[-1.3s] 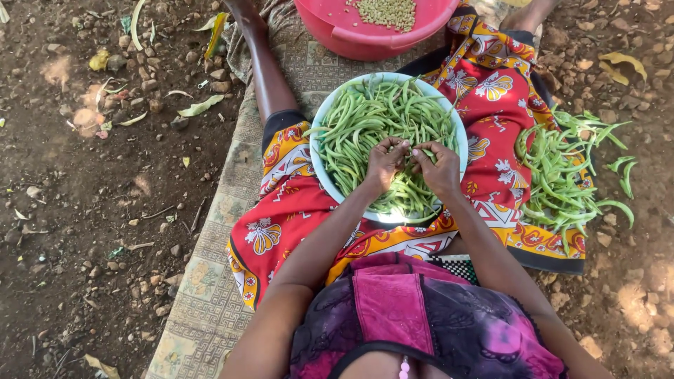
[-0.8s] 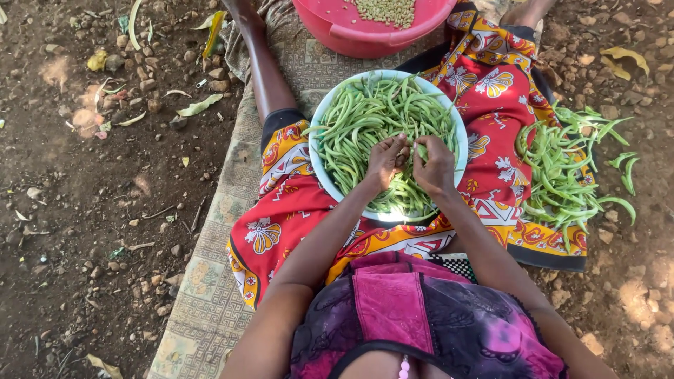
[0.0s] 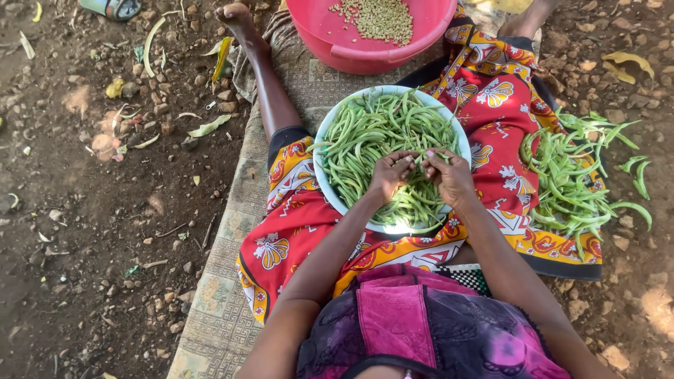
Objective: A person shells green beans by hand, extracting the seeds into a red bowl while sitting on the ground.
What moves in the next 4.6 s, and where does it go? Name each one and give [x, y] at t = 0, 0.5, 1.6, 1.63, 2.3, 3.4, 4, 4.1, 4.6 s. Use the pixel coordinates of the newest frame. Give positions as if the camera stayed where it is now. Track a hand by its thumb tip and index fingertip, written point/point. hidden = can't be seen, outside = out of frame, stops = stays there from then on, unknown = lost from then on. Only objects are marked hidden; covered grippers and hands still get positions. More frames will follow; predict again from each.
green bean pod: [430, 156] [472, 152] hidden hidden hidden hidden hidden hidden hidden
green bean pod: hidden hidden hidden hidden [380, 167] [384, 164] [391, 169] stops
handful of shelled bean seeds: hidden [384, 168] [332, 168] [333, 169] [352, 170] hidden hidden hidden hidden
left hand: [408, 156]/[415, 154] [385, 144]/[394, 147] [311, 146]/[336, 145] [313, 146]/[337, 145] [347, 147]/[359, 142] [383, 152]/[381, 165] [397, 160]/[389, 169] [398, 160]/[391, 168] [395, 164]/[393, 173]
right hand: [430, 152]/[428, 150] [470, 148]/[467, 140] [403, 205]/[391, 201] [403, 207]/[393, 202] [378, 163]/[385, 168] [392, 170]/[387, 168] [396, 177]/[396, 178] [395, 177]/[396, 179] [395, 167]/[399, 176]

